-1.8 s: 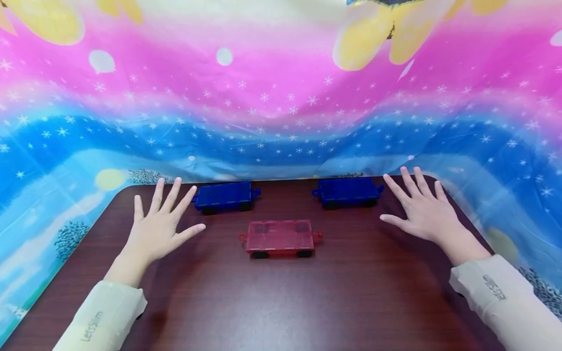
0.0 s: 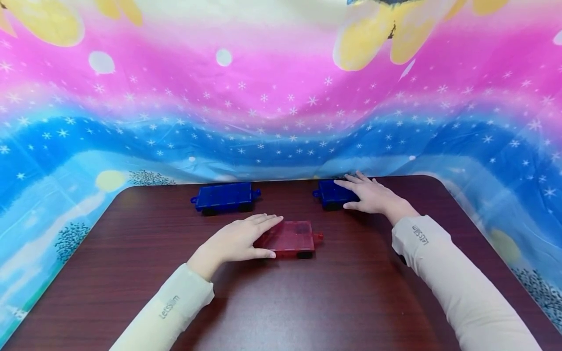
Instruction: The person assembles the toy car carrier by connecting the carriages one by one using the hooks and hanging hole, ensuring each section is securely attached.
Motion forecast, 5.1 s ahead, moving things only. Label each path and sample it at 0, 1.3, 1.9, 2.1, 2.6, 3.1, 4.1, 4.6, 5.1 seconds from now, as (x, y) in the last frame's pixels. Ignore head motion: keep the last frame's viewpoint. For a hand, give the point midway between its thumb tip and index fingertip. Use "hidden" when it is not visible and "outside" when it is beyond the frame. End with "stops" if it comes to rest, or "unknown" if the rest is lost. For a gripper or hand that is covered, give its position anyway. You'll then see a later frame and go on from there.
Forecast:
blue translucent toy carriage: (347, 193) (359, 198) (365, 204) (365, 208) (364, 220) (360, 232) stops
right hand: (342, 193) (358, 201) (364, 209) (364, 213) (363, 224) (358, 237) (358, 238) (339, 231) (298, 229)

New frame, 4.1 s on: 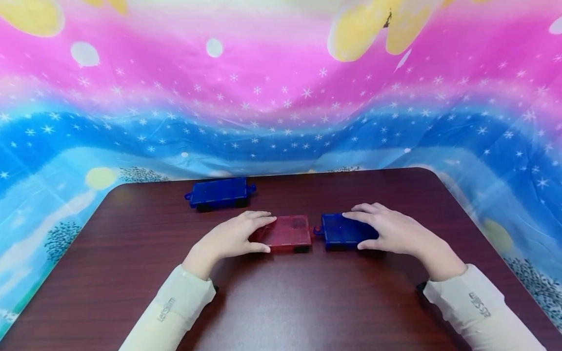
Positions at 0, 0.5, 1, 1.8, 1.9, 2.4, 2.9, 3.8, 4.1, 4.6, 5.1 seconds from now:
blue translucent toy carriage: (219, 193) (219, 193) (219, 193) (220, 192) (219, 192) (217, 194) (212, 198) (199, 209) (195, 217) (190, 231) (196, 239)
left hand: (275, 234) (230, 222) (215, 196) (223, 193) (223, 192) (219, 195) (214, 199) (199, 211) (194, 220) (190, 234) (197, 243)
right hand: (354, 231) (335, 225) (294, 223) (279, 236) stops

